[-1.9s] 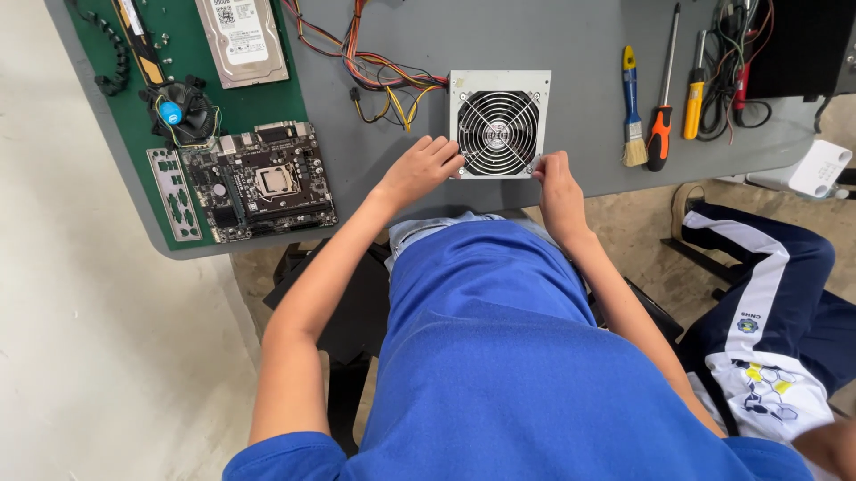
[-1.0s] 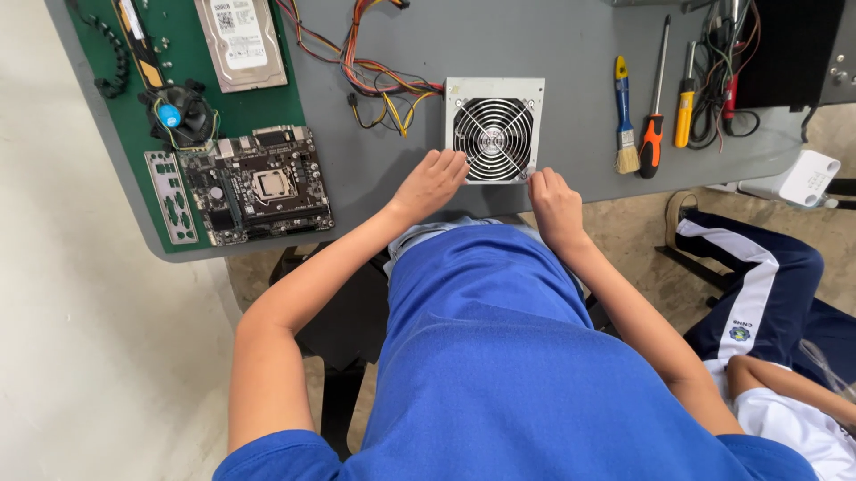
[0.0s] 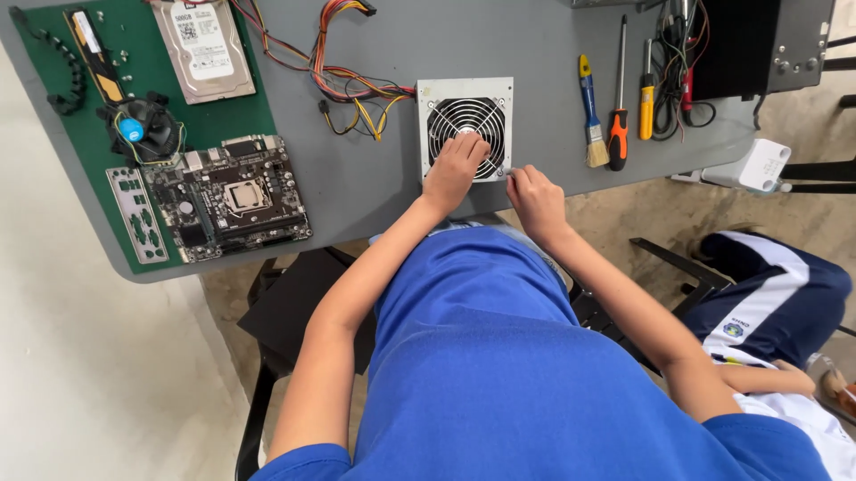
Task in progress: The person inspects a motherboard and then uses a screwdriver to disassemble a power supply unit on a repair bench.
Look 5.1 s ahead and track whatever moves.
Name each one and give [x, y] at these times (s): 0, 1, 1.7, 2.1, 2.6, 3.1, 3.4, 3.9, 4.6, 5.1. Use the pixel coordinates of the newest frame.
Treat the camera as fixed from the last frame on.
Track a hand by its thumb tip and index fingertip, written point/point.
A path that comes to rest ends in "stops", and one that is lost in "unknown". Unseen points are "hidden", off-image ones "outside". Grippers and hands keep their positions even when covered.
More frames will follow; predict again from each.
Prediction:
left hand: [490, 152]/[482, 155] [492, 150]/[485, 149] [463, 130]/[470, 136] [436, 124]/[453, 140] [457, 142]/[467, 136] [431, 139]/[447, 133] [397, 114]/[398, 113] [376, 164]/[373, 143] [215, 133]/[227, 114] [96, 36]/[112, 48]
right hand: [509, 179]/[517, 179] [504, 185]/[511, 171] [515, 152]/[515, 156] [517, 158]/[512, 154] [501, 160]/[502, 158] [447, 134]/[447, 129] [410, 80]/[411, 79] [425, 74]/[418, 80] [410, 87]/[408, 83] [415, 83]/[415, 76]

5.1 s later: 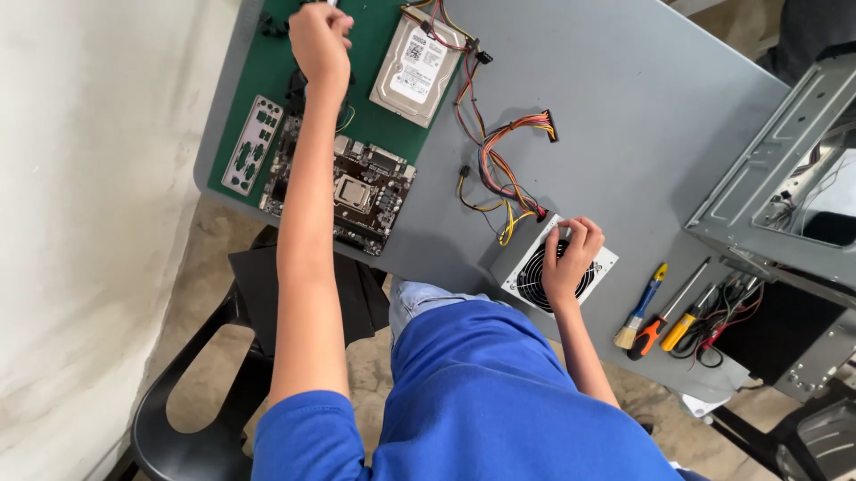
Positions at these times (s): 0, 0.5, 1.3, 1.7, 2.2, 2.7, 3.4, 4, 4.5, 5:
multicolored power cable bundle: [495, 167] [495, 167] [494, 161] [495, 161] [496, 162] [496, 162] [496, 162] [496, 162] [496, 162] [511, 158]
left hand: [346, 15]/[350, 30] [354, 0]/[356, 10] [388, 11]/[396, 3] [389, 5]/[390, 9] [377, 6]/outside outside [515, 295]/[507, 240] [491, 271]/[464, 231] [492, 215]/[495, 197] [518, 199]/[506, 195]
right hand: [559, 228]/[563, 224] [561, 228]/[565, 223] [561, 224]/[565, 219] [562, 224]/[566, 219] [564, 224]/[567, 220] [557, 266]/[623, 243] [534, 326]/[564, 232] [535, 332]/[581, 247] [525, 320]/[572, 240] [522, 317]/[567, 235]

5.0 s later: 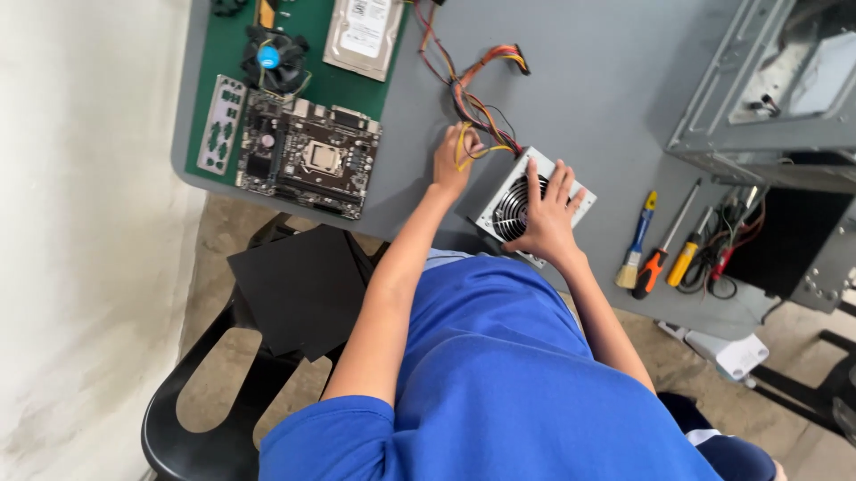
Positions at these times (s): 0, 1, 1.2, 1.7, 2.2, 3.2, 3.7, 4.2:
left hand: [487, 143]/[475, 142] outside outside outside outside [616, 167]/[624, 179] unknown
right hand: [505, 255]/[534, 161] [499, 250]/[534, 160] [500, 248]/[535, 159] [501, 246]/[536, 156] [501, 246]/[536, 154] [519, 240]/[536, 162] [508, 255]/[539, 158] [507, 255]/[544, 163]

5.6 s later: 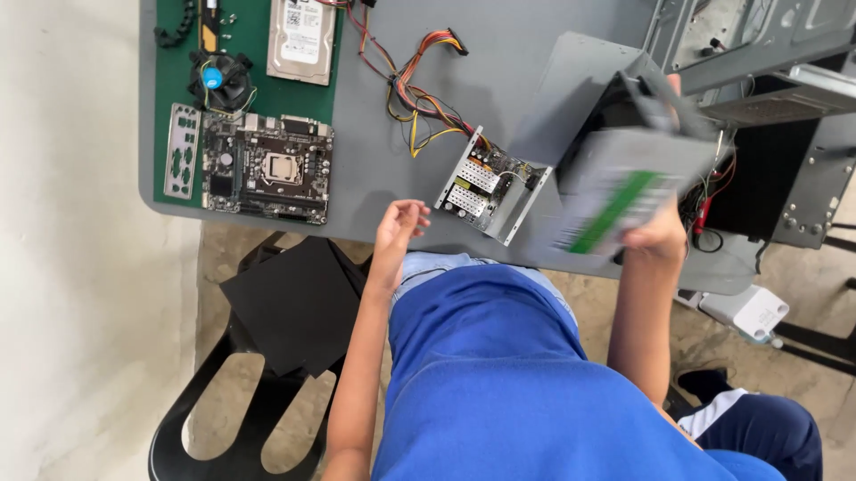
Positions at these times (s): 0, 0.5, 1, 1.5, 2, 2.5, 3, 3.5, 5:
power supply cover with fan: [629, 160] [597, 204] [527, 186] [501, 161] [476, 206] [445, 163] [483, 186] [491, 182] [483, 180]
yellow-handled screwdriver: [709, 174] [709, 174] [709, 174] [709, 174] [663, 205] [641, 195] [534, 209] [541, 210] [565, 227]
left hand: [415, 206]/[421, 205] [461, 172]/[518, 160] [476, 312]/[520, 195] [510, 234]/[511, 186] [437, 205]/[456, 185] [405, 169]/[419, 148] [482, 196]/[456, 151] [492, 194]/[474, 154] [495, 221]/[474, 173]
right hand: [624, 243]/[633, 149] [575, 212]/[554, 161] [553, 231]/[526, 187] [548, 243]/[546, 194] [649, 227]/[670, 233] [654, 223]/[657, 211] [548, 225]/[550, 196] [556, 225]/[558, 199] [581, 249]/[573, 218]

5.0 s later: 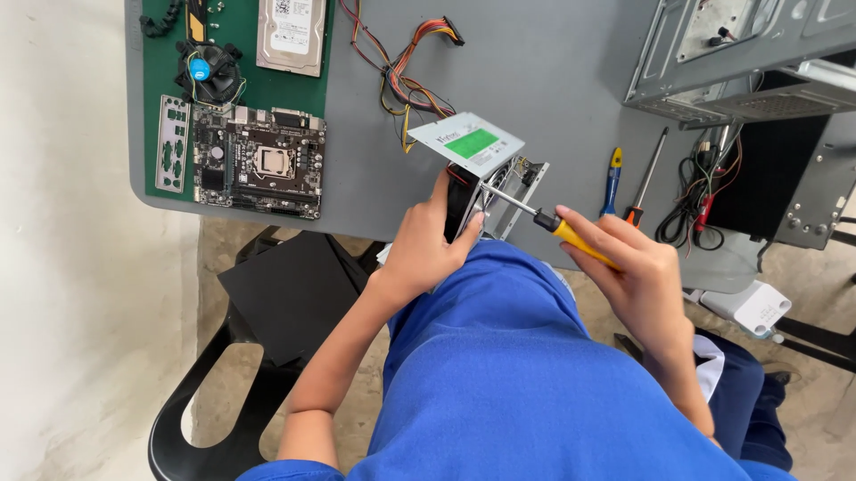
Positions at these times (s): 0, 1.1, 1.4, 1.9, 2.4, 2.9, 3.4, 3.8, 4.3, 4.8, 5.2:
power supply cover with fan: [471, 174] [482, 177] [484, 176] [483, 174] [481, 175] [485, 175] [490, 182] [488, 178] [482, 178] [455, 199] [455, 196]
yellow-handled screwdriver: [552, 224] [561, 225] [560, 228] [557, 229] [556, 223] [563, 218] [560, 220] [531, 179] [512, 188] [583, 145] [601, 152]
left hand: [480, 217]/[461, 167] [483, 218]/[467, 166] [485, 219]/[469, 168] [487, 214]/[468, 163] [483, 211]/[463, 161] [485, 211]/[468, 158] [486, 213]/[466, 159] [495, 213]/[477, 156] [493, 209]/[469, 158] [440, 201]/[427, 158] [446, 205]/[428, 161]
right hand: [569, 247]/[561, 215] [566, 241]/[567, 223] [577, 220]/[570, 257] [587, 227]/[550, 233] [577, 240]/[561, 220] [579, 236]/[573, 212] [568, 234]/[571, 219] [500, 173]/[509, 174] [507, 182]/[516, 176] [572, 152]/[577, 150] [587, 166]/[594, 156]

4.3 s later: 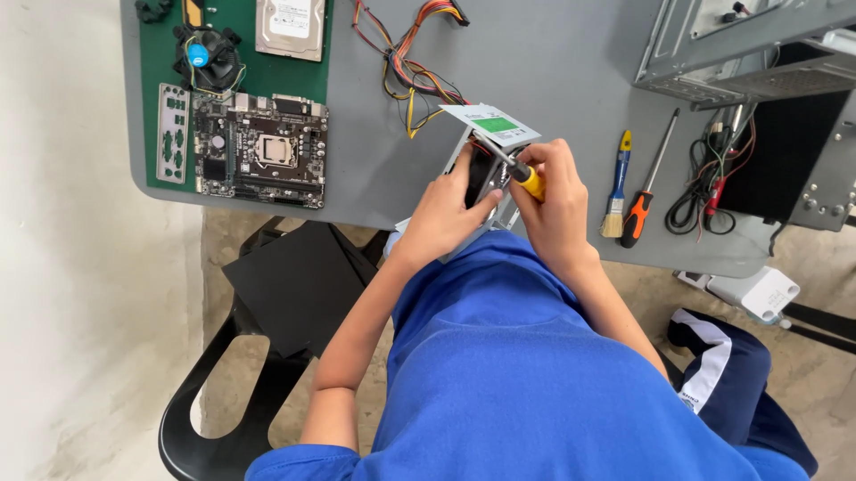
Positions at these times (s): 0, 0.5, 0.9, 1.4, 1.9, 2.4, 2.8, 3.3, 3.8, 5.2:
power supply cover with fan: [488, 163] [460, 186] [460, 183] [476, 183] [472, 158] [467, 164] [461, 168] stops
yellow-handled screwdriver: [520, 172] [589, 130] [607, 137] [593, 204] [575, 204] [549, 208] [550, 207] [551, 201] [550, 203] [594, 129]
small silver screw: hidden [509, 131] [511, 136] [539, 153] [523, 159] [508, 166] [505, 165] [503, 163] [502, 164] [546, 151]
left hand: [500, 194]/[475, 143] [446, 188]/[432, 145] [452, 192]/[432, 147] [474, 203]/[459, 173] [479, 204]/[458, 205] [463, 206]/[454, 187] [463, 200]/[452, 177] [456, 199]/[449, 175] [456, 196]/[447, 172] [460, 188]/[450, 159]
right hand: [515, 167]/[524, 160] [577, 138]/[583, 135] [593, 151]/[600, 140] [591, 217]/[606, 199] [590, 217]/[576, 212] [565, 222]/[557, 206] [562, 218]/[564, 195] [566, 209]/[560, 191] [567, 216]/[559, 198] [554, 135]/[569, 140]

